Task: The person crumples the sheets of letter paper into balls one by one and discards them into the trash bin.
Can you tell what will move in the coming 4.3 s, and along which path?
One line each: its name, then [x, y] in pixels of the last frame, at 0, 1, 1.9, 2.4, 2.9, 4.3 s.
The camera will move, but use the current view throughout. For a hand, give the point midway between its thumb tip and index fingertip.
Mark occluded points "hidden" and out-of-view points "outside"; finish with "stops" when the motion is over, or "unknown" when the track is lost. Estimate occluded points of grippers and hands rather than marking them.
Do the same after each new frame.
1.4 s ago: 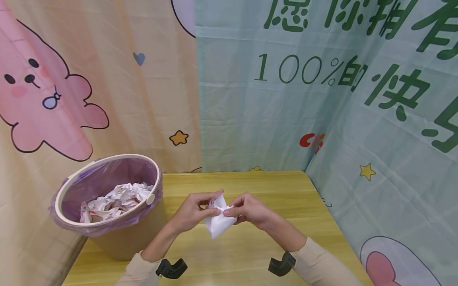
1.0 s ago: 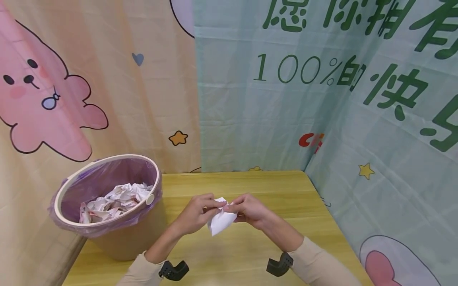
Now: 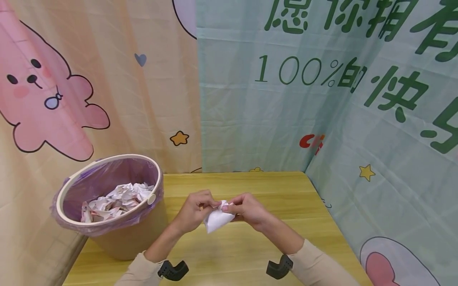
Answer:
white letter paper with pink print: [218, 218] [225, 201] [220, 216] [227, 217] [225, 206] [228, 228]
left hand: [217, 208] [212, 208] [216, 218] [216, 223] [213, 216] [215, 235]
right hand: [220, 211] [228, 197] [221, 211] [225, 214] [224, 204] [235, 230]

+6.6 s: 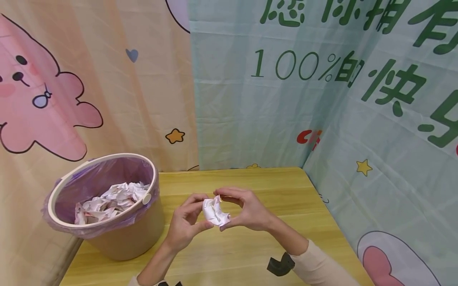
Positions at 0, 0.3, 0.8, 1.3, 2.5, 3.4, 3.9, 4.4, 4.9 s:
white letter paper with pink print: [215, 212] [214, 209] [215, 210] [216, 209] [220, 201] [218, 205] [211, 203] [216, 210] [217, 210]
right hand: [215, 212] [214, 211] [214, 213] [215, 214] [220, 202] [219, 207] [219, 205] [216, 209] [213, 211]

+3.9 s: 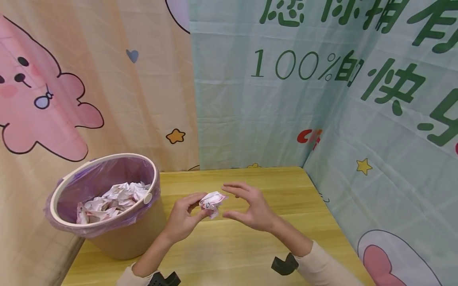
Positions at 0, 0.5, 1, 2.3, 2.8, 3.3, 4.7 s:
white letter paper with pink print: [212, 203] [217, 209] [217, 209] [217, 210] [218, 198] [226, 180] hidden
left hand: [211, 205] [215, 209] [216, 211] [214, 210] [214, 205] [179, 196] unknown
right hand: [219, 204] [216, 208] [214, 210] [214, 211] [217, 203] [224, 183] unknown

